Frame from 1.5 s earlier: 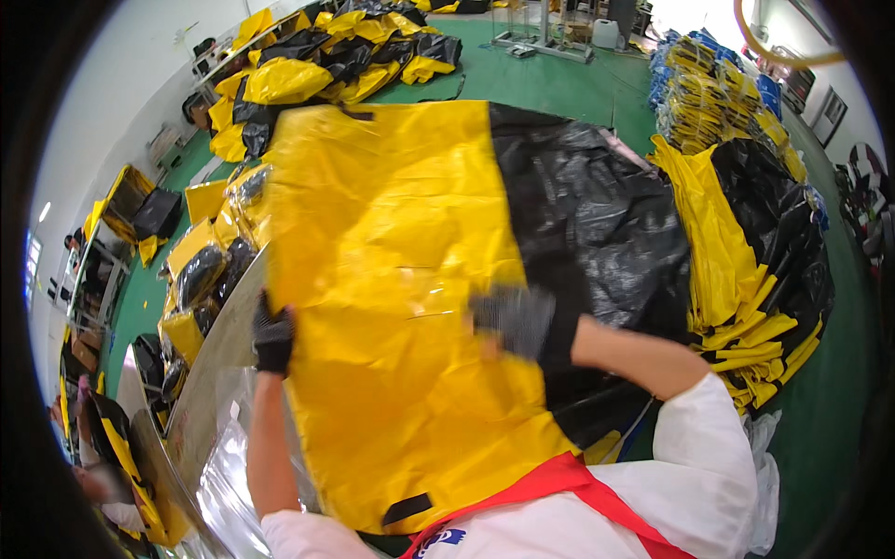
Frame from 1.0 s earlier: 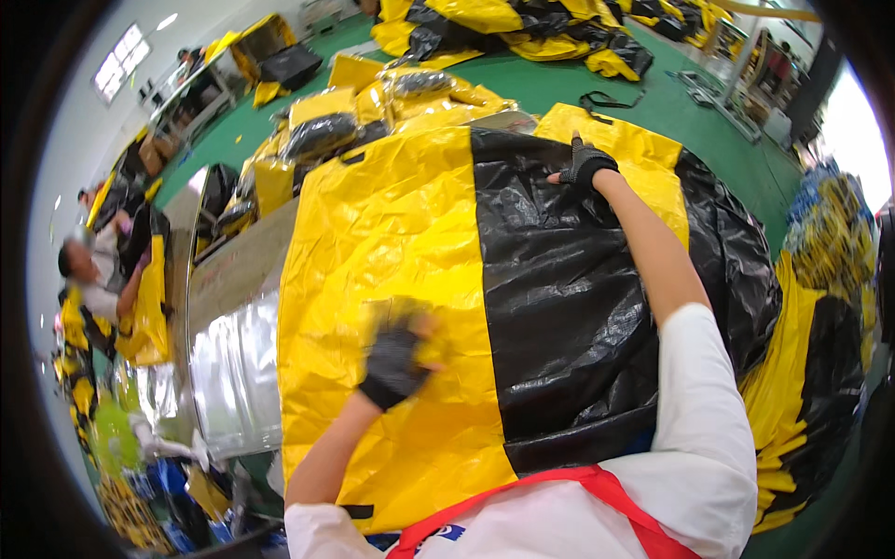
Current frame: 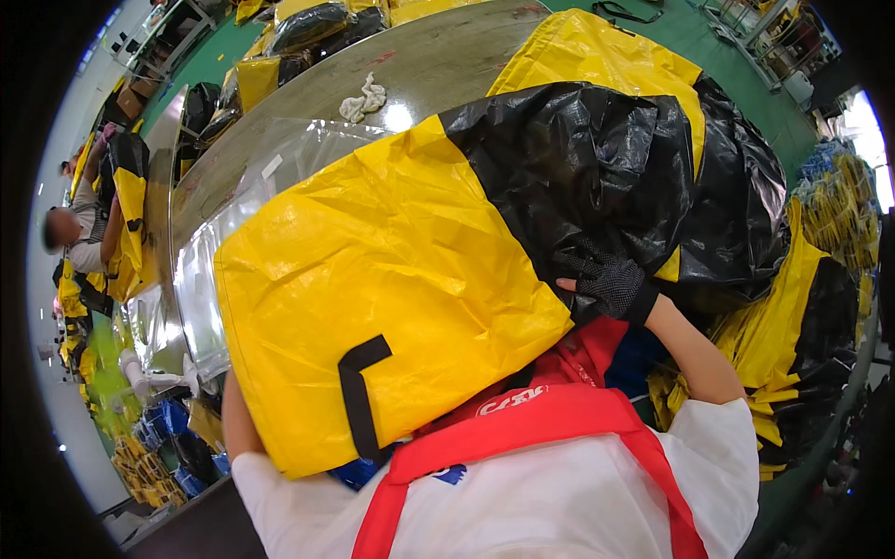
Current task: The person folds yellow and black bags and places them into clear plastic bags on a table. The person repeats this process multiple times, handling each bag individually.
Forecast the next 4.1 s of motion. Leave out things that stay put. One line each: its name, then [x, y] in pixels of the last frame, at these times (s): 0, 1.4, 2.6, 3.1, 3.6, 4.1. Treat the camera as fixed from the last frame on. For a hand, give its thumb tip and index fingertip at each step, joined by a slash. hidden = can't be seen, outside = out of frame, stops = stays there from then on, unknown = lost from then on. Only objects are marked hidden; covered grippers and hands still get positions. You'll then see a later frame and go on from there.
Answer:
yellow and black bag: [454, 259] [438, 206] [463, 190] [466, 190] [380, 220] [362, 217]
left hand: [221, 250]/[213, 235] [425, 235]/[433, 207] [502, 197]/[492, 148] [534, 169]/[528, 129] [255, 253]/[225, 249] [230, 264]/[244, 248]
right hand: [579, 293]/[561, 281] [523, 141]/[537, 133] [583, 137]/[580, 115] [644, 160]/[646, 153] [406, 266]/[394, 194] [352, 228]/[357, 185]

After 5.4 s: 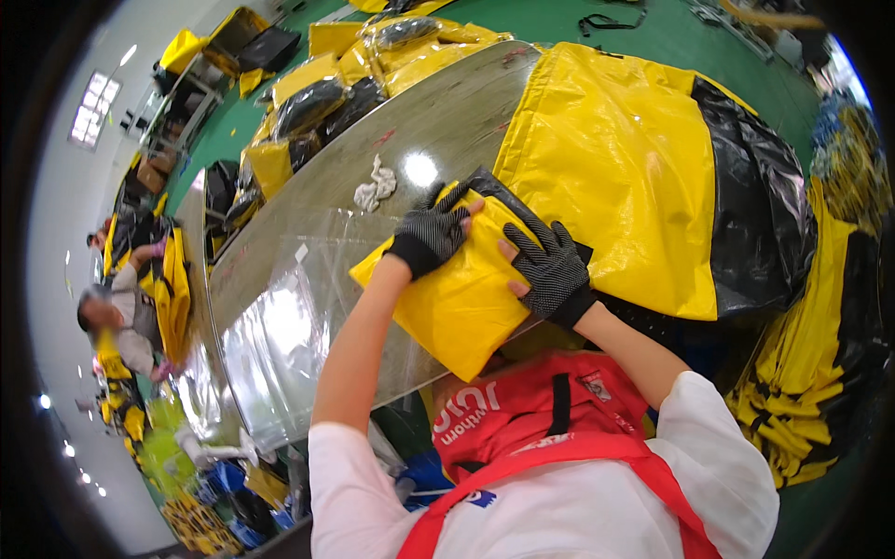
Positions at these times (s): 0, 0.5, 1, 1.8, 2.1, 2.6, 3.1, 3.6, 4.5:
yellow and black bag: [468, 273] [536, 182] [519, 224] [455, 344] [445, 383] [456, 382] [456, 387] [468, 378] [478, 396]
clear plastic bag: [357, 266] [357, 266] [357, 266] [367, 282] [353, 291] [379, 278] [387, 273] [408, 291] [427, 304]
left hand: [466, 219]/[476, 197] [459, 246]/[449, 222] [372, 203]/[369, 203] [369, 336]/[378, 316] [404, 379]/[394, 346] [412, 385]/[384, 348] [397, 401]/[389, 372] [440, 416]/[435, 410] [436, 439]/[429, 405]
right hand: [510, 286]/[504, 242] [586, 254]/[584, 234] [581, 233]/[568, 225] [526, 341]/[514, 318] [463, 282]/[466, 272] [474, 298]/[486, 294] [510, 320]/[504, 311] [518, 382]/[521, 350] [536, 379]/[531, 335]

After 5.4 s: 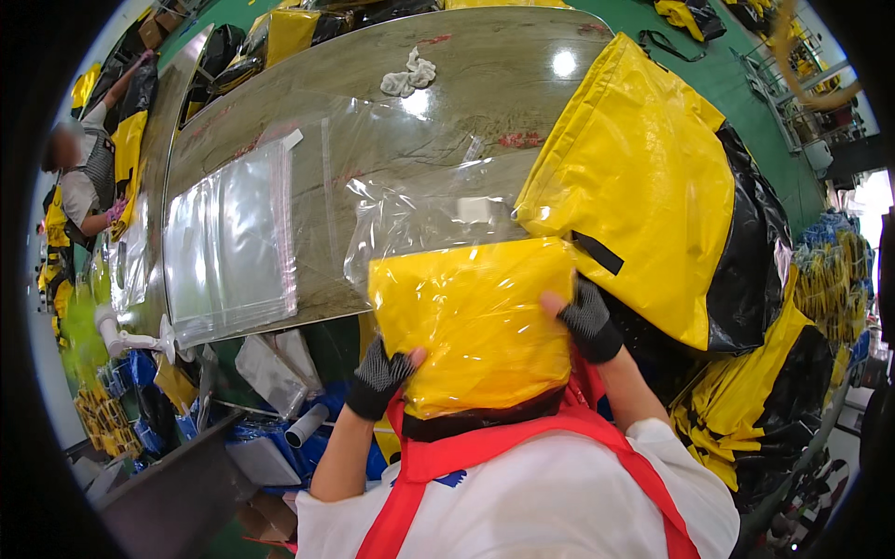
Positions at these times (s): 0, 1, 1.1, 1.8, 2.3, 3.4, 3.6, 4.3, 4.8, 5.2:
yellow and black bag: [475, 335] [456, 332] [457, 335] [446, 260] [436, 191] [389, 420] [440, 349] [443, 297] [449, 299] [454, 303]
clear plastic bag: [459, 279] [450, 311] [452, 313] [446, 260] [435, 197] [380, 386] [431, 302] [436, 273] [442, 274] [447, 277]
left hand: [415, 346]/[410, 316] [403, 357]/[410, 330] [398, 368]/[407, 341] [459, 413]/[450, 381] [374, 263]/[304, 185] [85, 342]/[100, 329] [219, 235]/[242, 231] [330, 168]/[336, 153] [326, 174]/[335, 167] [331, 165]/[342, 160]
right hand: [546, 304]/[532, 286] [527, 334]/[519, 305] [523, 358]/[517, 321] [535, 255]/[562, 196] [570, 167]/[536, 151] [854, 239]/[828, 187] [580, 92]/[572, 109] [344, 140]/[344, 125] [338, 128]/[339, 119] [335, 146]/[340, 140]

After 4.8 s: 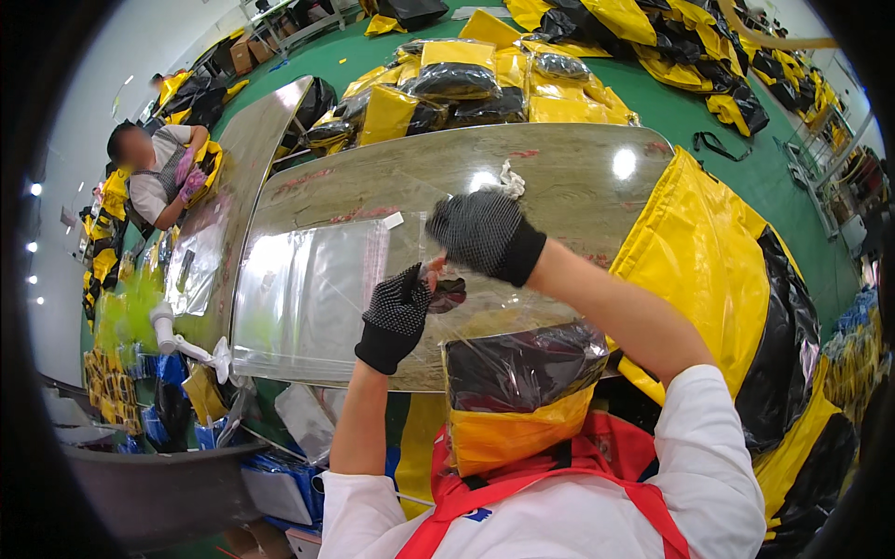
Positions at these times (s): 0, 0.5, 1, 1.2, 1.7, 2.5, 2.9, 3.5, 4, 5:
yellow and black bag: [520, 394] [527, 398] [513, 389] [515, 376] [519, 397] [467, 394] [467, 395] [469, 390] [477, 401] [486, 392]
clear plastic bag: [517, 373] [525, 376] [507, 364] [512, 365] [521, 388] [462, 385] [462, 382] [465, 377] [477, 388] [483, 383]
left hand: [433, 275]/[436, 268] [444, 271]/[448, 266] [389, 274]/[404, 270] [394, 338]/[413, 321] [486, 367]/[494, 340] [398, 364]/[368, 310] [327, 336]/[330, 331] [326, 323]/[333, 315] [367, 342]/[370, 322] [414, 371]/[383, 350]
right hand: [447, 236]/[447, 228] [449, 256]/[452, 250] [566, 251]/[558, 238] [601, 286]/[582, 279] [535, 386]/[522, 361] [518, 343]/[507, 322] [509, 339]/[508, 317] [508, 318]/[518, 290] [462, 348]/[464, 336] [564, 308]/[575, 284]

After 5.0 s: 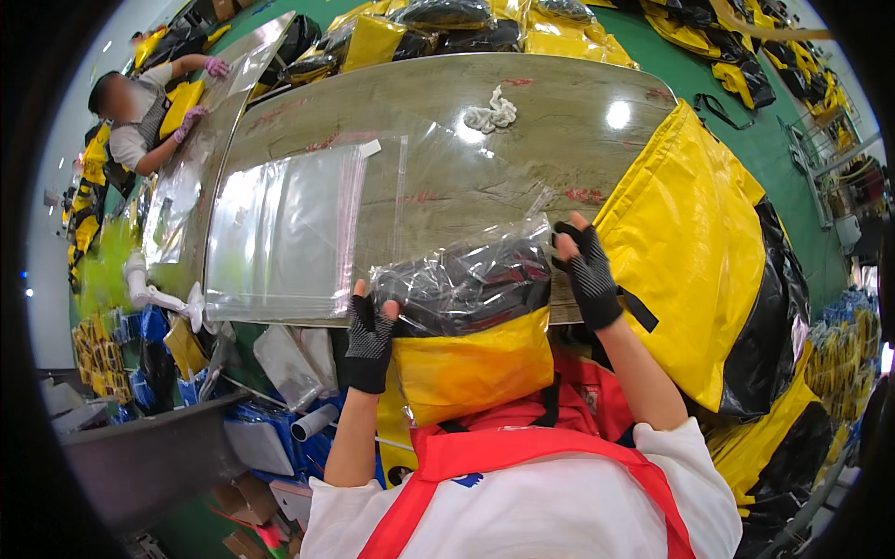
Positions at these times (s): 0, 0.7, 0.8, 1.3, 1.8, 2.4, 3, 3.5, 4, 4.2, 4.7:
yellow and black bag: [468, 328] [472, 324] [474, 323] [473, 319] [474, 321] [488, 322] [507, 310] [537, 307] stops
clear plastic bag: [466, 319] [472, 310] [473, 310] [474, 310] [475, 306] [489, 306] [509, 294] [537, 299] [535, 289] stops
left hand: [392, 303]/[360, 281] [522, 336]/[539, 307] [526, 339]/[542, 308] [531, 347]/[543, 312] [530, 350]/[535, 334] [507, 280]/[494, 268] [495, 280]/[445, 232] [537, 331]/[557, 292] [581, 313]/[588, 284] [571, 335]/[588, 291] [575, 329]/[582, 287]
right hand: [557, 241]/[569, 218] [553, 268]/[549, 268] [550, 265]/[551, 267] [570, 249]/[571, 199] [548, 221]/[543, 214] [560, 226]/[557, 208] [550, 197]/[542, 190] [624, 199]/[593, 145] [592, 236]/[573, 210] [562, 228]/[550, 213] [565, 246]/[546, 231]

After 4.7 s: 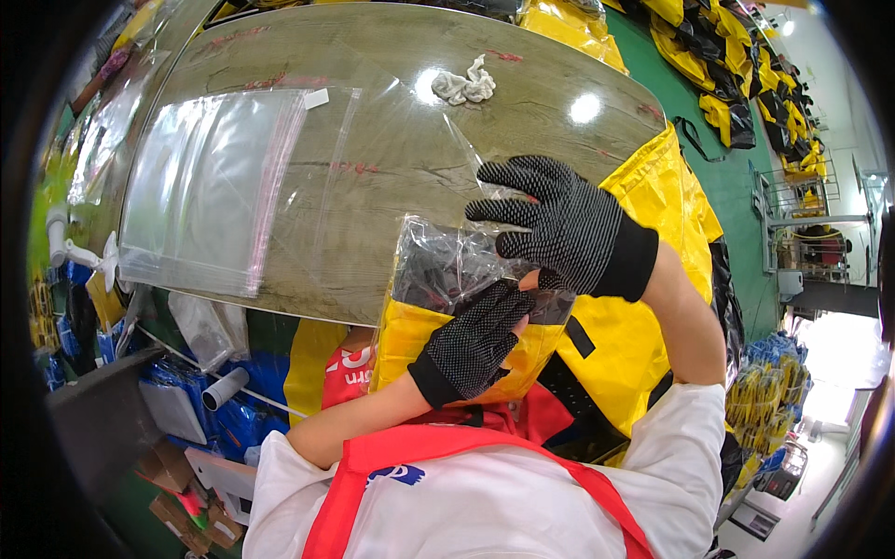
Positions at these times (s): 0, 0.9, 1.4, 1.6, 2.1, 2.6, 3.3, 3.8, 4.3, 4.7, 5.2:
yellow and black bag: [473, 314] [464, 306] [469, 308] [476, 311] [475, 323] [481, 315] [497, 336] [490, 332] [484, 335] [514, 353] [477, 343]
clear plastic bag: [473, 305] [462, 300] [466, 298] [479, 290] [480, 295] [482, 306] [503, 314] [494, 308] [484, 324] [517, 347] [478, 334]
left hand: [511, 348]/[529, 308] [514, 346]/[531, 311] [519, 334]/[525, 310] [512, 347]/[533, 323] [416, 143]/[410, 138] [351, 226]/[356, 236] [417, 190]/[448, 150] [396, 127]/[402, 143] [348, 279]/[360, 285] [496, 260]/[537, 213] [432, 305]/[435, 273]
right hand: [526, 269]/[510, 247] [495, 282]/[477, 257] [501, 183]/[505, 178] [592, 115]/[579, 104] [595, 191]/[584, 178] [592, 304]/[581, 290] [604, 258]/[631, 223] [634, 225]/[621, 224] [584, 338]/[581, 336] [548, 287]/[563, 248] [565, 288]/[570, 266]

